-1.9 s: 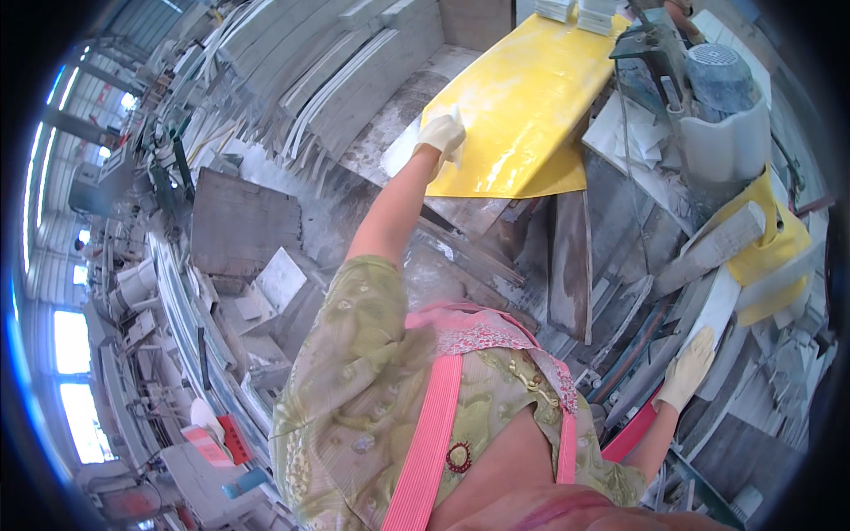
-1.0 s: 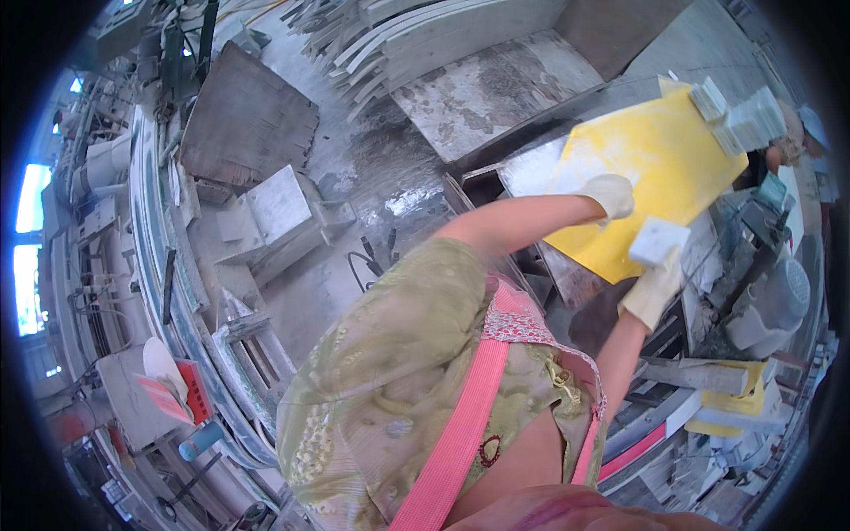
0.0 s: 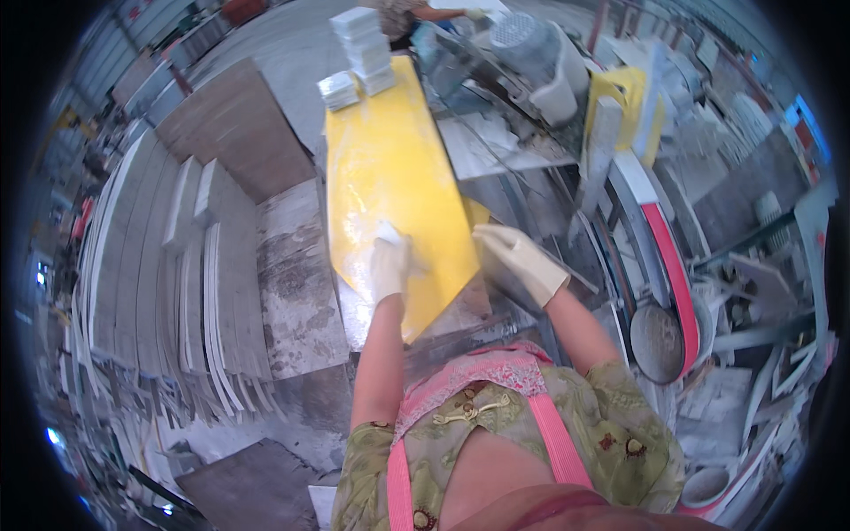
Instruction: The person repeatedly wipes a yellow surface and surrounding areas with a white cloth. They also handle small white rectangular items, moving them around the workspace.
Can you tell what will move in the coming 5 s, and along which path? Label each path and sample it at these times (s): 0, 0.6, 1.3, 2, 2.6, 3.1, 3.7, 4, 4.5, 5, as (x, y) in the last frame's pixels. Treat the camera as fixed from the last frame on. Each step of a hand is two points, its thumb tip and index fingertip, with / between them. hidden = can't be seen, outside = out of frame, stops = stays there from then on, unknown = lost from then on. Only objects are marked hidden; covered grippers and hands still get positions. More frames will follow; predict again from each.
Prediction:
stack of white square tiles: (397, 246) (382, 261) (391, 255) (373, 254) (384, 250) (381, 253) (390, 213) (402, 207) (413, 191) (420, 193)
white square tile: (640, 189) (647, 179) (642, 174) (670, 228) (662, 227) (659, 205) (407, 253) hidden hidden hidden
left hand: (404, 235)/(388, 242) (387, 242)/(373, 245) (394, 238)/(378, 243) (385, 236)/(363, 239) (394, 241)/(368, 245) (390, 245)/(377, 246) (408, 214)/(398, 223) (426, 196)/(399, 214) (426, 197)/(408, 205) (437, 219)/(398, 212)
right hand: (484, 241)/(477, 234) (628, 187)/(637, 182) (617, 186)/(637, 174) (660, 278)/(664, 246) (652, 260)/(656, 224) (650, 214)/(656, 212) (418, 222)/(416, 213) (414, 233)/(410, 216) (449, 229)/(446, 207) (457, 237)/(452, 212)

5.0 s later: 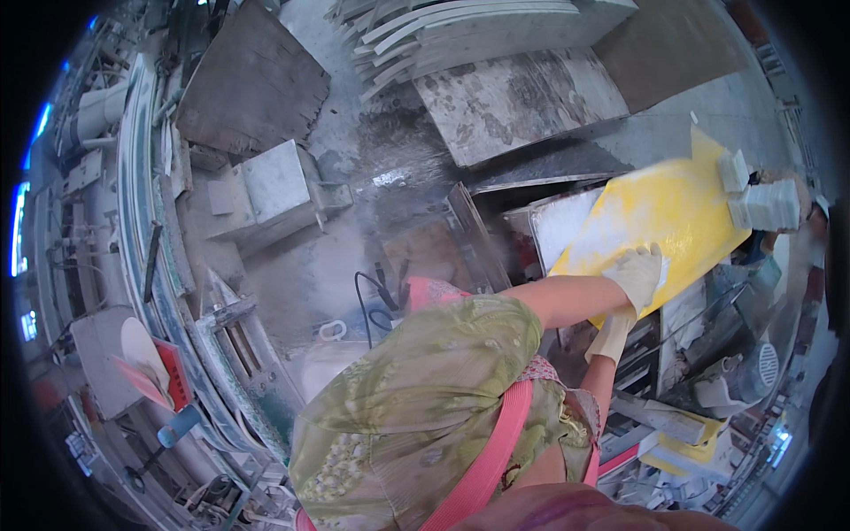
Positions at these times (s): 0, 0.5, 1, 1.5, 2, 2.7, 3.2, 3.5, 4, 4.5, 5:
stack of white square tiles: (656, 267) (637, 251) (615, 235) (630, 253) (638, 254) (635, 257) (637, 251) (632, 251) (607, 238) (598, 229) (594, 228)
white square tile: hidden (648, 449) (645, 442) (633, 439) (601, 462) (650, 411) (649, 303) hidden hidden hidden hidden
left hand: (641, 293)/(646, 250) (628, 275)/(630, 255) (628, 242)/(625, 216) (634, 269)/(627, 231) (636, 269)/(631, 239) (640, 273)/(626, 244) (642, 269)/(623, 243) (641, 275)/(623, 234) (619, 248)/(609, 210) (610, 236)/(603, 198) (609, 234)/(604, 192)
right hand: (609, 296)/(630, 289) (631, 374)/(644, 369) (636, 435)/(637, 442) (638, 427)/(637, 440) (583, 464)/(608, 454) (635, 405)/(639, 395) (622, 271)/(634, 265) (607, 263)/(615, 250) (629, 399)/(635, 396) (634, 435)/(637, 448) (630, 428)/(636, 444)

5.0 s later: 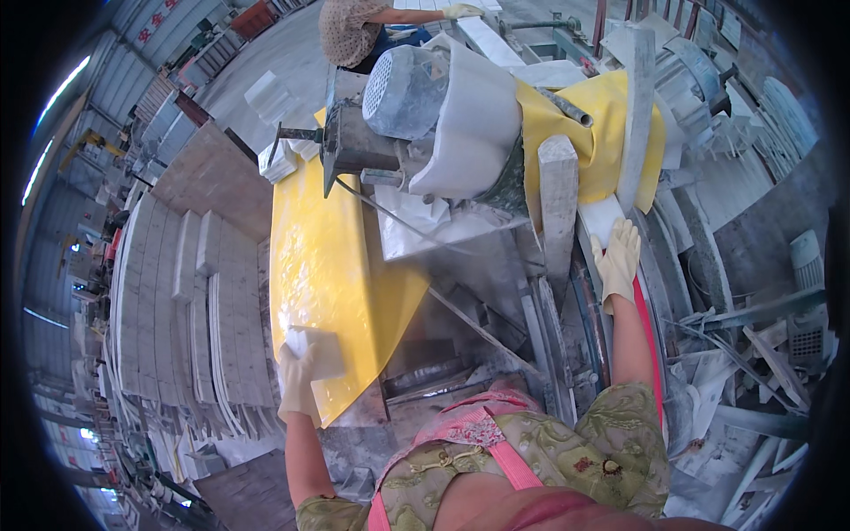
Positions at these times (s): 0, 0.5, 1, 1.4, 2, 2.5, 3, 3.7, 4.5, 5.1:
white square tile: (606, 224) (608, 230) (609, 234) (611, 240) (613, 245) (615, 251) (618, 256) (620, 264) (624, 273) (628, 287)
right hand: (594, 238)/(622, 218) (596, 242)/(624, 223) (598, 246)/(626, 226) (599, 249)/(627, 229) (601, 255)/(629, 236) unknown

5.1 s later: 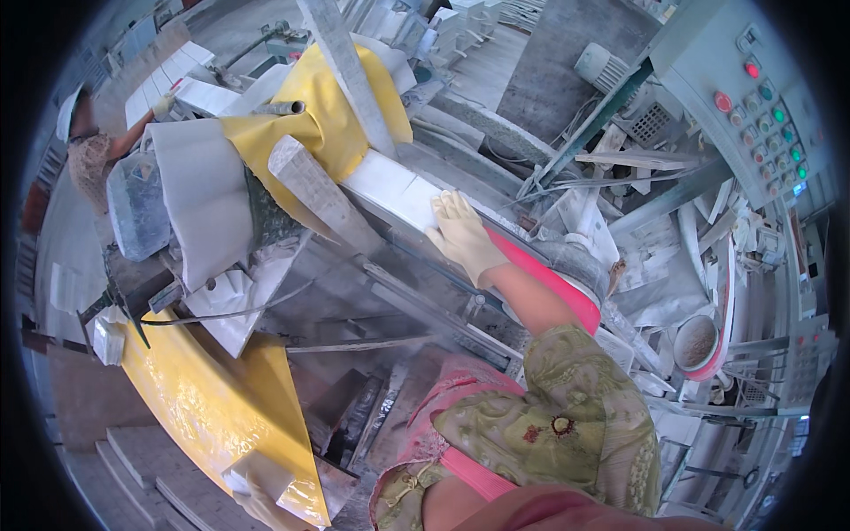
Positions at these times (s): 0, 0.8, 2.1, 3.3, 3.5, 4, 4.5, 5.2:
stack of white square tiles: (260, 477) (255, 473) (252, 455) (253, 469) (253, 468) (255, 459) (251, 462) (252, 451)
white square tile: (436, 212) (427, 204) (277, 452) hidden hidden hidden hidden hidden
white square tile: hidden hidden (384, 264) (448, 234) (446, 229) (291, 422) (256, 491) hidden
left hand: (254, 472)/(239, 477) (243, 467)/(231, 476) (258, 446)/(240, 458) (245, 470)/(223, 478) (249, 469)/(227, 476) (259, 454)/(238, 464) (254, 455)/(246, 465) (258, 454)/(246, 460)
right hand: (429, 230)/(437, 197) (442, 222)/(419, 196) (286, 466)/(260, 433) (452, 239)/(432, 209) (465, 236)/(438, 218) (319, 342)/(313, 331) (264, 451)/(248, 414) (276, 446)/(265, 432)

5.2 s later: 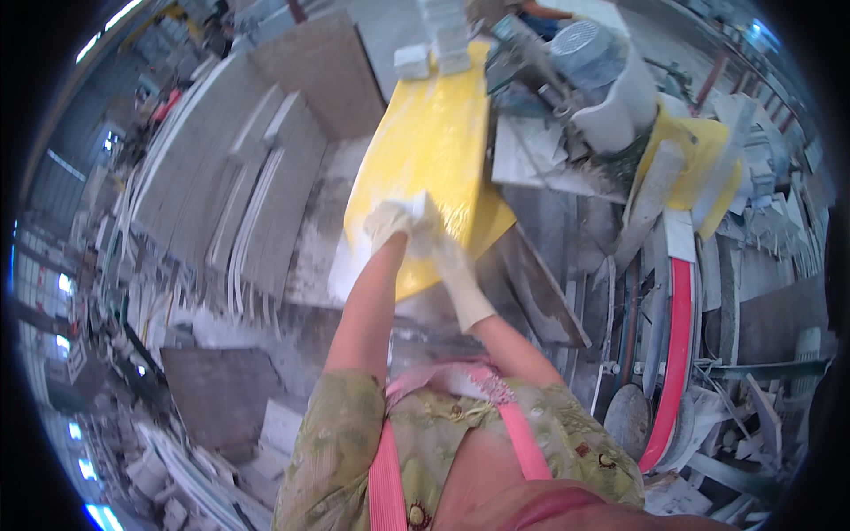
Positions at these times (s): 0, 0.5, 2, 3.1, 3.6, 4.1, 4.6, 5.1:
stack of white square tiles: (412, 219) (393, 223) (382, 64) (428, 49) (437, 49) (429, 46) stops
left hand: (416, 224)/(399, 216) (395, 223)/(399, 223) (371, 60)/(386, 67) (423, 44)/(425, 47) (424, 44)/(422, 47) (434, 57)/(436, 35) stops
right hand: (428, 241)/(431, 228) (441, 260)/(449, 239) (401, 166)/(416, 149) stops

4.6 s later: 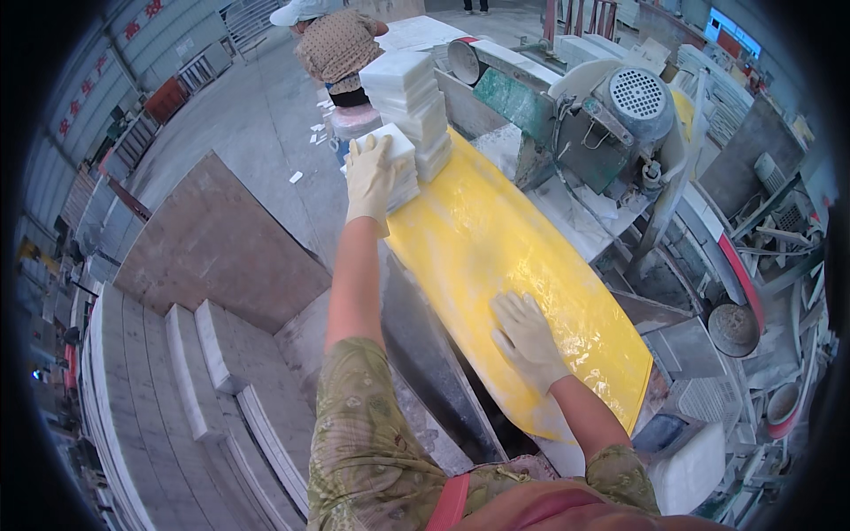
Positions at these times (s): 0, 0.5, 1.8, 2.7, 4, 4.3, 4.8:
left hand: (402, 162)/(390, 137) (405, 159)/(384, 134) (401, 178)/(369, 135) (383, 150)/(332, 148) (368, 146)/(360, 158) (369, 146)/(358, 161) (356, 202)/(360, 198)

